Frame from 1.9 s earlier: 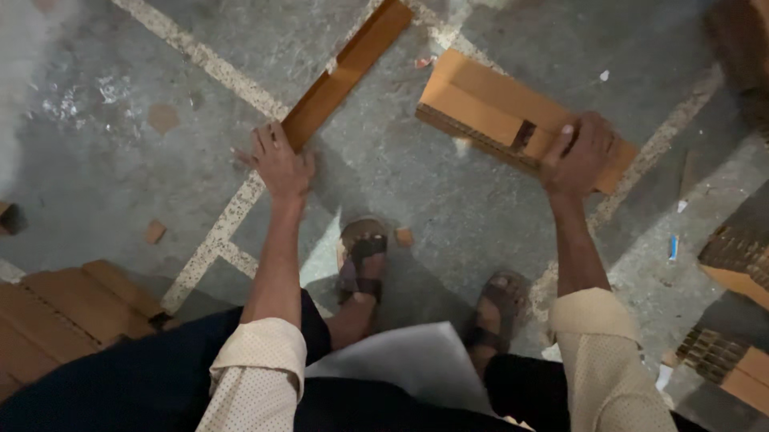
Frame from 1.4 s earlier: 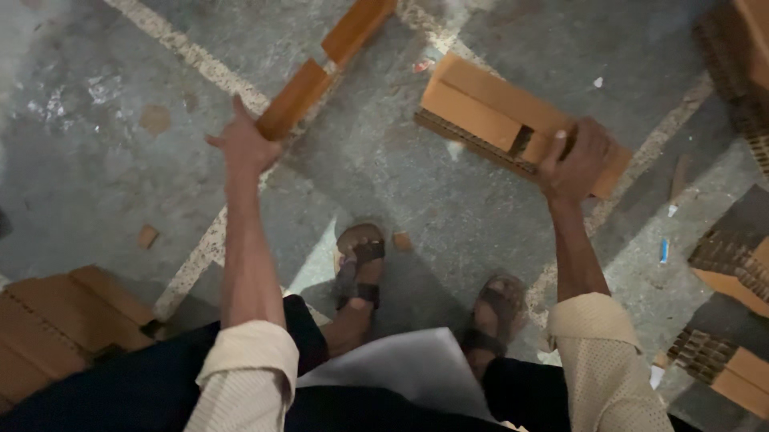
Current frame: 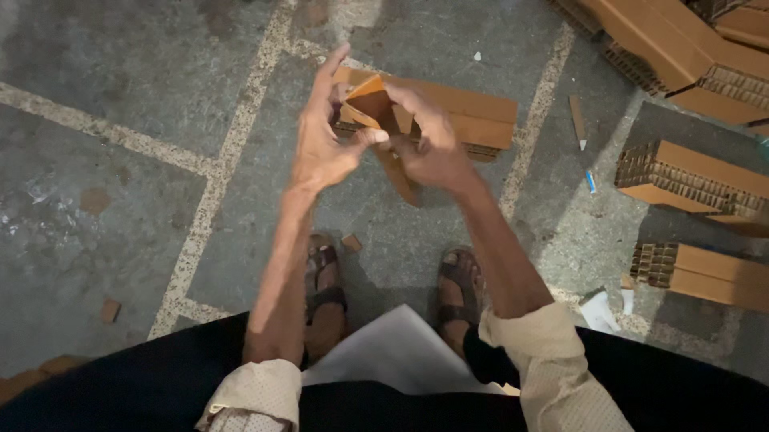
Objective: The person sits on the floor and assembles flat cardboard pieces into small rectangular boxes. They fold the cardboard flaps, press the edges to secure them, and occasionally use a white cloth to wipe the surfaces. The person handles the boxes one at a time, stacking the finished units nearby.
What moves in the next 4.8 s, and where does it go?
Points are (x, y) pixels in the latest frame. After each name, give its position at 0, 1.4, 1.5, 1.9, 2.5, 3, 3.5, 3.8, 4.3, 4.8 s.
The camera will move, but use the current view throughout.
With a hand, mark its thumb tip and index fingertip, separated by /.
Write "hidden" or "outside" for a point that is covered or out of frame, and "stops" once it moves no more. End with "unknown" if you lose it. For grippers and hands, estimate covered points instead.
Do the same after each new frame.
long folded cardboard strip: (384, 134) (393, 125) (391, 123) (393, 114) (373, 106) (373, 104) (378, 116) (376, 94) (392, 111) (397, 128)
left hand: (393, 136)/(346, 43) (396, 110)/(398, 101) (394, 107)/(396, 100) (393, 79)/(396, 67) (366, 32)/(373, 36) (354, 20)/(363, 10) (351, 23)/(364, 13) (310, 16)/(357, 1) (378, 99)/(386, 98) (385, 115)/(395, 109)
right hand: (386, 137)/(381, 86) (398, 124)/(408, 107) (399, 124)/(409, 108) (398, 137)/(412, 95) (534, 86)/(531, 48) (395, 178)/(410, 106) (399, 176)/(396, 126) (406, 149)/(401, 120) (408, 112)/(403, 103) (438, 113)/(415, 132)

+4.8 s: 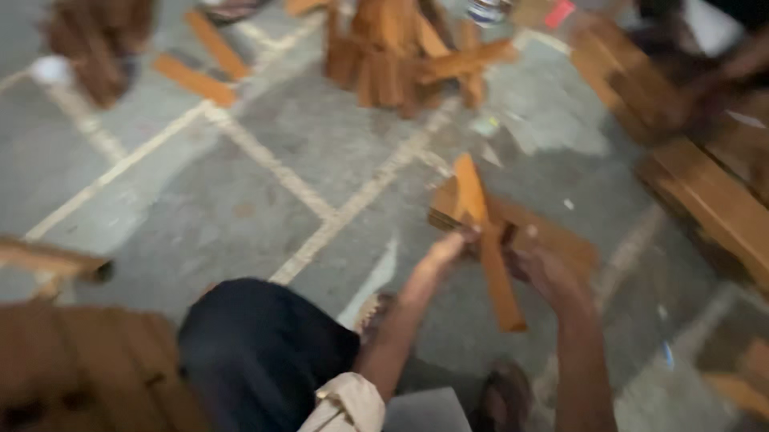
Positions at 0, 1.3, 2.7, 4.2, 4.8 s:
long folded cardboard strip: (487, 238) (462, 231) (495, 222) (514, 234) (508, 237)
left hand: (480, 224)/(488, 223) (465, 247)/(477, 249) (507, 241)/(498, 248) (523, 250)/(511, 259) (502, 247)/(505, 265)
right hand: (529, 233)/(504, 244) (544, 237)/(533, 227) (604, 187)/(569, 188) (698, 178)/(754, 101) (638, 330)/(641, 303)

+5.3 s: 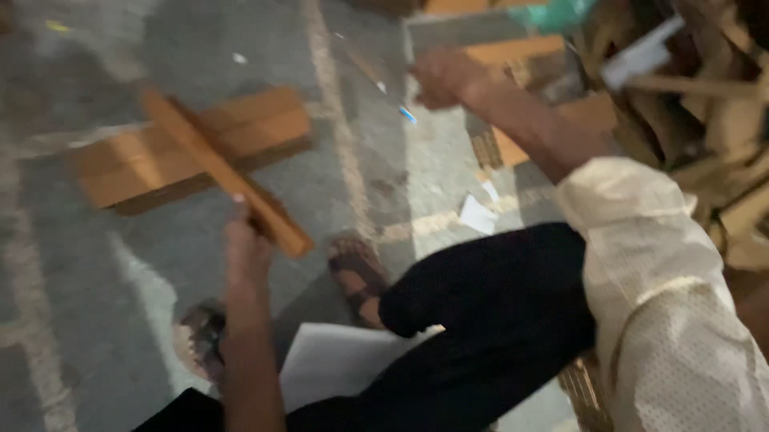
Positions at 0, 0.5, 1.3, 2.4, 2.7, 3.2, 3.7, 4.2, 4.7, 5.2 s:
long folded cardboard strip: (225, 172) (229, 177) (241, 187) (261, 164) (260, 165) (248, 148) (249, 145) (249, 146) (250, 147) (226, 168)
small thin cardboard scrap: (362, 66) (362, 66) hidden (226, 120) (235, 124) (243, 117) (236, 98) (276, 151) (287, 148) (430, 140)
left hand: (236, 196)/(261, 192) (247, 206)/(265, 199) (273, 223)/(280, 229) (280, 203)/(271, 196) (275, 202)/(265, 193) (256, 182)/(250, 175) (257, 180)/(257, 180) (248, 173)/(250, 172) (265, 176)/(260, 167) (224, 187)/(231, 180)
right hand: (420, 101)/(418, 79) (417, 127)/(413, 109) (373, 80)/(375, 78) (230, 103)/(220, 100) (233, 103)/(223, 102) (240, 98)/(234, 100) (234, 77)/(235, 76) (259, 120)/(256, 124) (271, 129)/(268, 129) (439, 109)/(444, 104)

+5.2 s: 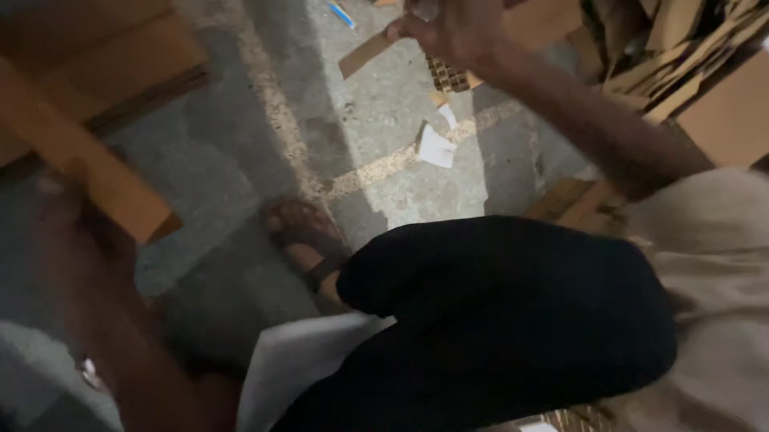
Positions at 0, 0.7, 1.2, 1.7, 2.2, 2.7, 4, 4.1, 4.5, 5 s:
long folded cardboard strip: (54, 142) (92, 122) (56, 94) (18, 60) (23, 51) (17, 55) outside (3, 38) (0, 34) outside
small thin cardboard scrap: (368, 53) (402, 122) stops
small white cloth: (436, 148) (436, 148) (442, 149) outside outside outside (36, 114) outside outside outside
left hand: (61, 179)/(72, 158) (102, 159)/(107, 129) (135, 181)/(142, 150) (122, 162)/(131, 125) (113, 151)/(105, 129) (83, 143)/(75, 135) (86, 137)/(78, 125) (92, 143)/(84, 131) (92, 146)/(90, 123) (67, 140)/(83, 124)
right hand: (399, 30)/(406, 22) (465, 111)/(463, 91) (444, 149)/(457, 134) outside outside outside (68, 101)/outside outside outside outside

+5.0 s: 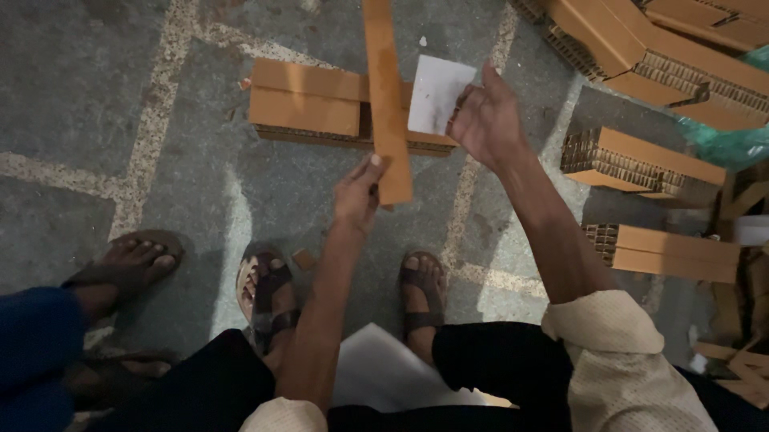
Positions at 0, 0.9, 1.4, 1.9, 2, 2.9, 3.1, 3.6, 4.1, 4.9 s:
small white cloth: (439, 96) (420, 111) (422, 105) (406, 115) (403, 115) (403, 114) (403, 109) (402, 74) (418, 30) (398, 70)
left hand: (378, 160)/(379, 156) (378, 161)/(379, 152) (379, 160)/(381, 153) (380, 160)/(380, 152) (379, 159)/(377, 153) (392, 177)/(382, 155) (392, 176)/(384, 153) (391, 176)/(383, 154) (390, 177)/(383, 159) (386, 172)/(384, 157)
right hand: (483, 70)/(440, 83) (471, 76)/(429, 90) (436, 111)/(436, 72) (411, 128)/(401, 99) (421, 140)/(395, 109) (401, 126)/(399, 100) (402, 118)/(401, 95) (405, 77)/(400, 61) (415, 31)/(420, 17) (409, 79)/(401, 68)

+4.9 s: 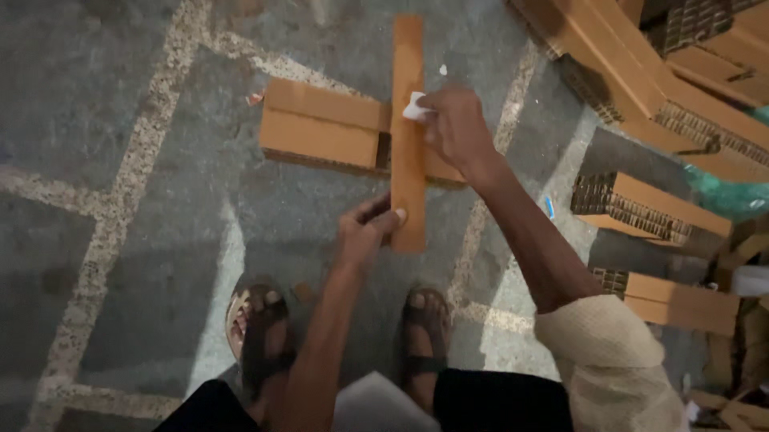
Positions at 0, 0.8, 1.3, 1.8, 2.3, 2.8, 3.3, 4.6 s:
long folded cardboard strip: (408, 134) (415, 135) (416, 137) (418, 140) (412, 138) (387, 136) (385, 124) (371, 116)
small white cloth: (417, 107) (427, 221) (407, 237) (407, 247) (502, 218) (506, 207) (512, 270) hidden
left hand: (399, 213)/(396, 195) (382, 190)/(389, 196) (394, 195)/(389, 194) (409, 210)/(388, 198) (398, 208)/(383, 188) (365, 190)/(387, 191) (362, 188)/(393, 176) (361, 183)/(377, 174)
right hand: (428, 118)/(421, 107) (441, 223)/(420, 210) (428, 251)/(402, 229) (419, 266)/(400, 263) (533, 221)/(517, 201) (559, 225)/(536, 201) (582, 243)/(568, 204) (470, 190)/(424, 151)

